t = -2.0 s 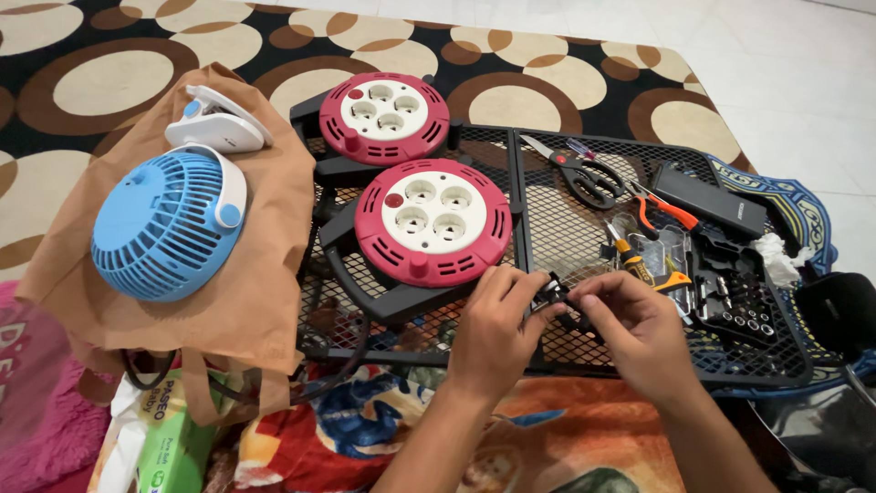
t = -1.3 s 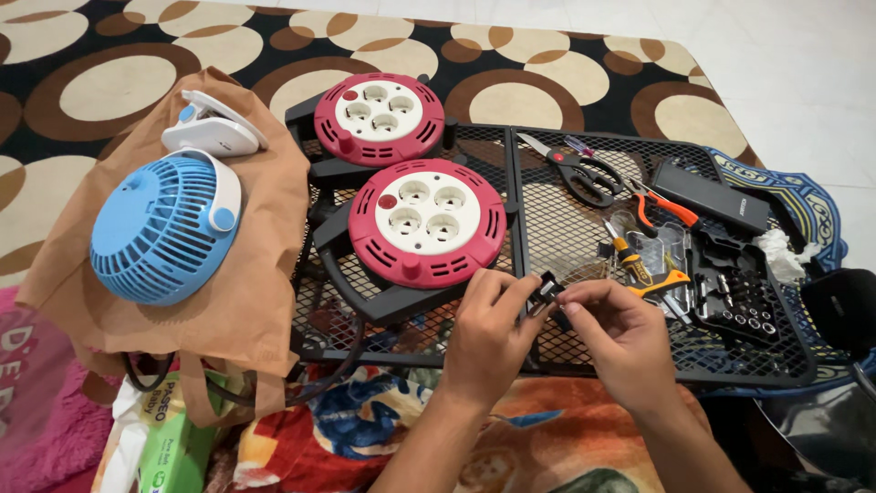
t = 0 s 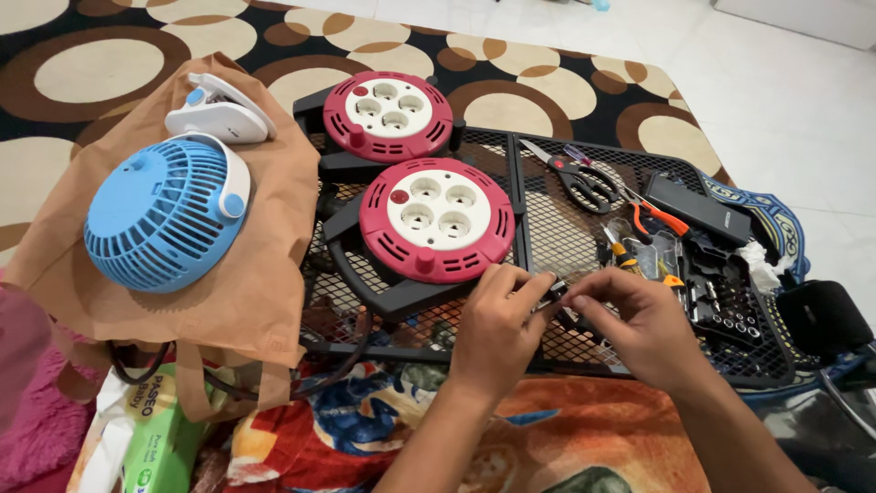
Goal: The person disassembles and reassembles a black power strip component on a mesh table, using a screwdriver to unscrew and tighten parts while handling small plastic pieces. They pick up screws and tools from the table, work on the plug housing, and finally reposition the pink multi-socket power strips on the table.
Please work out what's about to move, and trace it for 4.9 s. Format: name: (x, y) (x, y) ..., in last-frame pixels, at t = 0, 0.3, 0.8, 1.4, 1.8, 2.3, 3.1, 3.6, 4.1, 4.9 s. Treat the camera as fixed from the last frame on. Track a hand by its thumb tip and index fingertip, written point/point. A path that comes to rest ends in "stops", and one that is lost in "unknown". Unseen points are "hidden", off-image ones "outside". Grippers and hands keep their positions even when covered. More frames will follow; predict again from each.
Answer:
black plug insert with metal pins: (553, 292) (544, 293) (541, 295) (551, 298) (560, 293) (568, 288) (567, 288) (564, 287) (542, 291) (529, 289)
left hand: (549, 309)/(550, 277) (539, 308)/(546, 278) (543, 311)/(544, 279) (559, 310)/(554, 282) (568, 309)/(560, 281) (570, 305)/(563, 278) (567, 304)/(566, 275) (561, 304)/(563, 278) (535, 308)/(540, 281) (524, 302)/(530, 276)
right hand: (580, 306)/(571, 300) (568, 298)/(563, 294) (564, 293)/(560, 290) (571, 293)/(574, 284) (582, 290)/(586, 287) (585, 302)/(592, 292) (581, 301)/(587, 296) (576, 297)/(583, 292) (551, 295)/(552, 292) (540, 297)/(540, 263)

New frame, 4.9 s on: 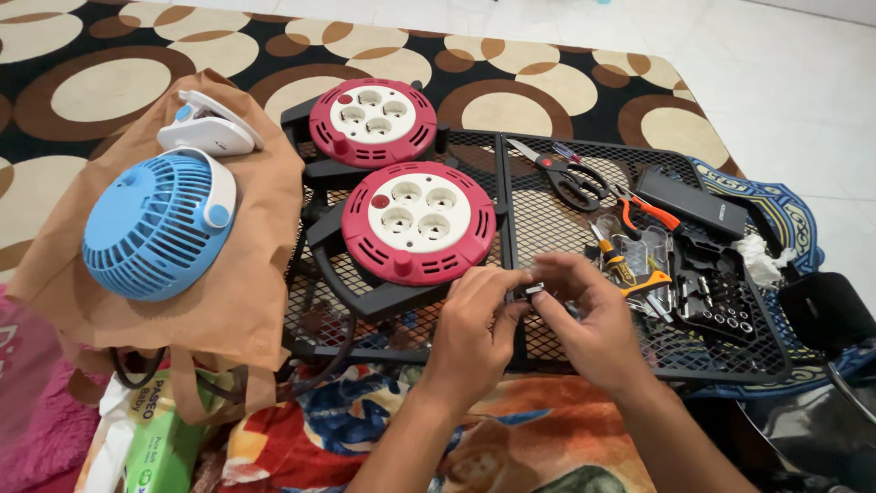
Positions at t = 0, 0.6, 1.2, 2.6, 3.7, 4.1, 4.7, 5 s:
black plug insert with metal pins: (526, 290) (547, 284) (545, 283) (530, 285) (545, 281) stops
orange and black T-handle screwdriver: (619, 266) (619, 266) (619, 266) (620, 261) (628, 309) (627, 313) (611, 315) (618, 309)
left hand: (518, 303)/(524, 277) (548, 302)/(547, 271) (544, 295)/(544, 275) (528, 290)/(527, 273) (546, 291)/(546, 267) (541, 295)/(543, 271) stops
right hand: (538, 298)/(538, 264) (564, 288)/(555, 276) (575, 297)/(556, 274) (637, 290)/(632, 279) (639, 327)/(670, 310) (637, 331)/(666, 317) (616, 335)/(643, 325) (621, 326)/(633, 294)

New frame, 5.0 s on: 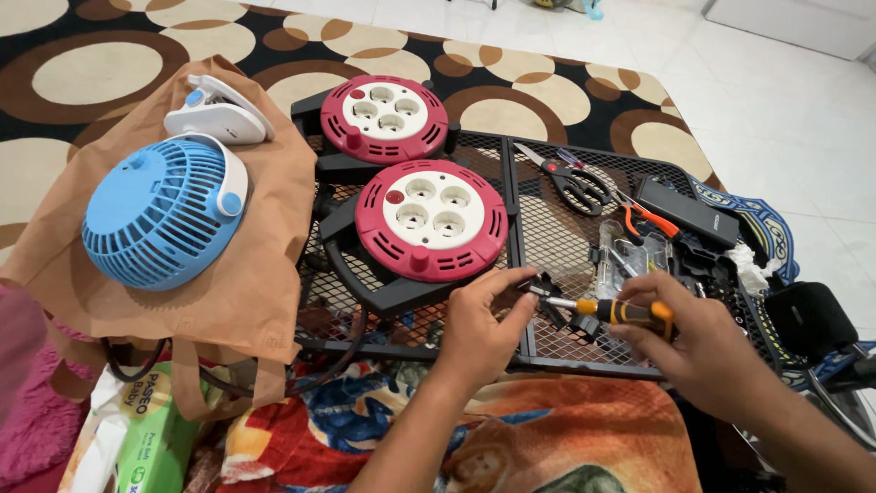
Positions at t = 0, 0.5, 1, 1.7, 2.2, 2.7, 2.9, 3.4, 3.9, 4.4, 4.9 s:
orange and black T-handle screwdriver: (619, 312) (628, 316) (633, 319) (633, 323) (629, 323) (614, 327) (601, 325) (596, 326) (615, 311) (612, 317) (594, 316)
left hand: (533, 296)/(535, 273) (542, 310)/(544, 282) (539, 310)/(546, 281) (539, 311)/(544, 284) (544, 307)/(548, 286) (538, 299)/(541, 286) (535, 298)/(536, 285) (528, 301)/(530, 287) (529, 282)/(532, 283) (532, 286)/(535, 282) (518, 285)/(522, 282)
right hand: (614, 331)/(626, 300) (624, 339)/(623, 302) (630, 340)/(629, 304) (632, 345)/(630, 308) (626, 343)/(621, 309) (617, 343)/(612, 327) (612, 323)/(603, 329) (602, 329)/(600, 330) (629, 374)/(623, 298) (621, 330)/(621, 308) (603, 307)/(587, 306)

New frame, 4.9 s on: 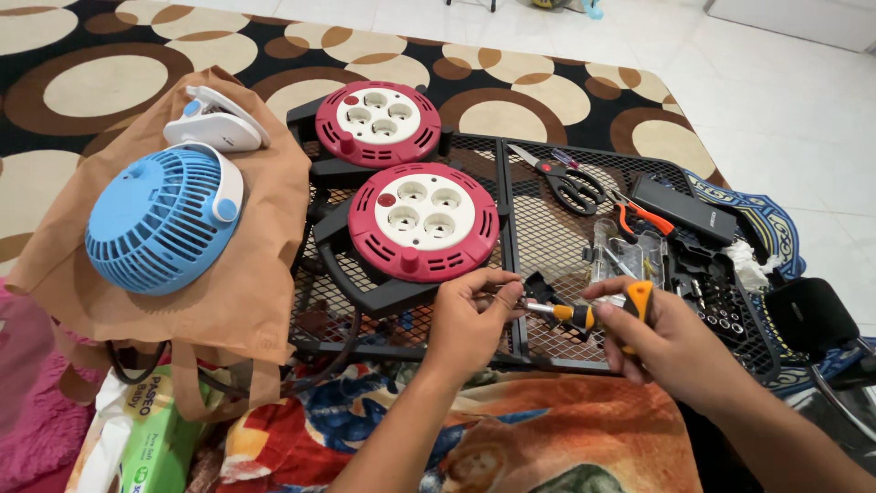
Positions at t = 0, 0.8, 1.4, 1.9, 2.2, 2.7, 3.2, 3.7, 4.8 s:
black plug insert with metal pins: (523, 296) (535, 287) (534, 281) (520, 282) (527, 283) (534, 286) stops
orange and black T-handle screwdriver: (593, 315) (621, 293) (659, 300) (645, 321) (630, 319) (637, 272) (637, 314) (629, 310) (654, 291)
left hand: (517, 285)/(522, 282) (539, 307)/(540, 282) (544, 289)/(540, 259) (521, 291)/(526, 267) (531, 294)/(532, 268) (550, 304)/(541, 270) (543, 303)/(535, 274) (545, 306)/(538, 277) (547, 304)/(541, 278)
right hand: (602, 306)/(587, 305) (640, 274)/(626, 283) (690, 289)/(657, 288) (659, 338)/(643, 308) (644, 336)/(631, 305) (667, 303)/(637, 261) (659, 331)/(644, 303) (650, 326)/(634, 301) (670, 311)/(652, 284)

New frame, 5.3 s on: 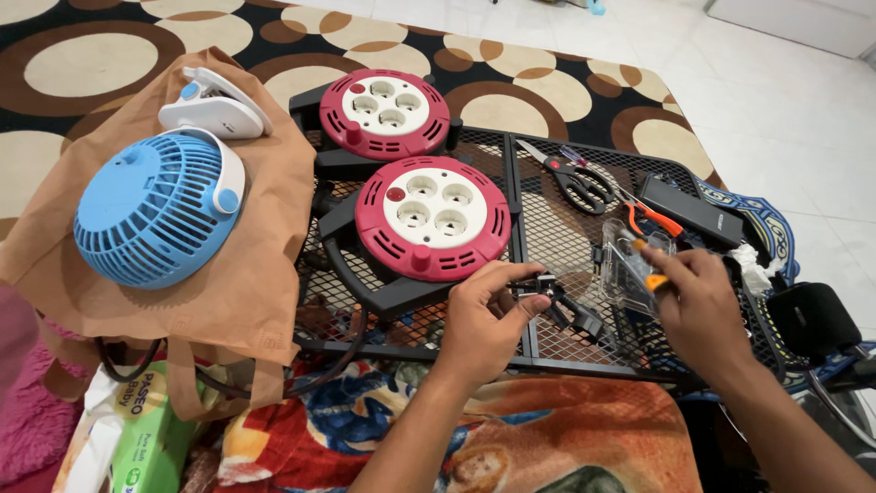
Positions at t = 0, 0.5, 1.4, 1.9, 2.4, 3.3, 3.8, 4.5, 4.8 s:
black plug insert with metal pins: (538, 285) (538, 285) (519, 287) (527, 284) (533, 283) (533, 280) (532, 281) (540, 282) (540, 282)
slim silver metal tool: (631, 273) (631, 273) (650, 255) (568, 303) (565, 305) (584, 276) (588, 289) (585, 282) (602, 296)
left hand: (551, 302)/(543, 271) (551, 302)/(543, 271) (522, 302)/(514, 274) (530, 299)/(522, 274) (540, 300)/(532, 273) (545, 299)/(529, 268) (540, 298)/(523, 267) (553, 298)/(539, 268) (554, 301)/(539, 268)
right hand: (662, 284)/(648, 251) (640, 299)/(645, 256) (650, 258)/(644, 253) (533, 308)/(542, 293) (543, 302)/(554, 298) (579, 300)/(571, 282) (590, 313)/(599, 288) (579, 297)/(561, 284) (574, 299)/(561, 281)

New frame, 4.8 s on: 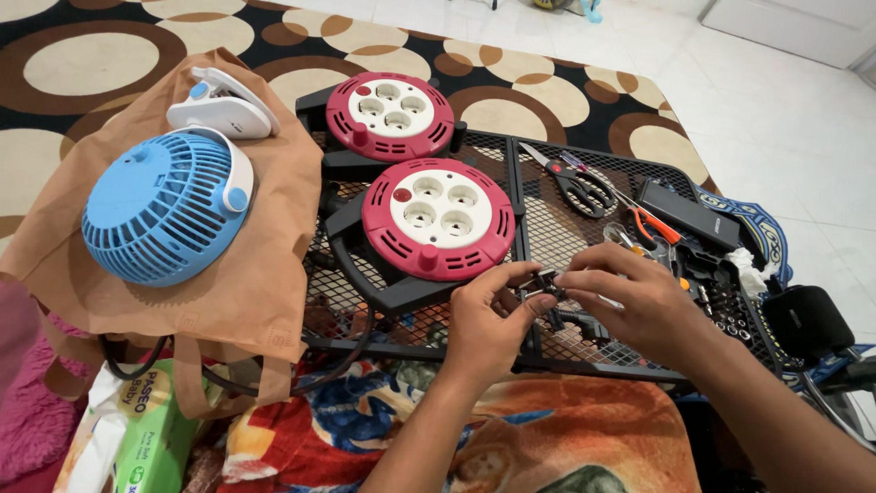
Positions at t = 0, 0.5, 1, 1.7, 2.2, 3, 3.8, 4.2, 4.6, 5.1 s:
black plug insert with metal pins: (541, 283) (542, 286) (547, 290) (553, 290) (550, 293) (523, 288) (524, 288) (530, 286) stops
slim silver metal tool: (602, 297) (602, 298) hidden hidden hidden (585, 280) stops
left hand: (555, 302)/(540, 270) (550, 302)/(536, 271) (559, 310)/(546, 272) (563, 309)/(553, 272) (553, 310)/(553, 274) (529, 306)/(517, 277) (523, 302)/(516, 277) (527, 303)/(523, 277) (534, 299)/(529, 274) (539, 302)/(533, 274)
right hand: (574, 300)/(562, 283) (573, 308)/(575, 294) (576, 310)/(575, 296) (577, 294)/(573, 291) (569, 296)/(563, 298) (536, 307)/(541, 296) (533, 307)/(531, 308) (541, 304)/(531, 310) (573, 300)/(547, 299) (581, 304)/(546, 304)

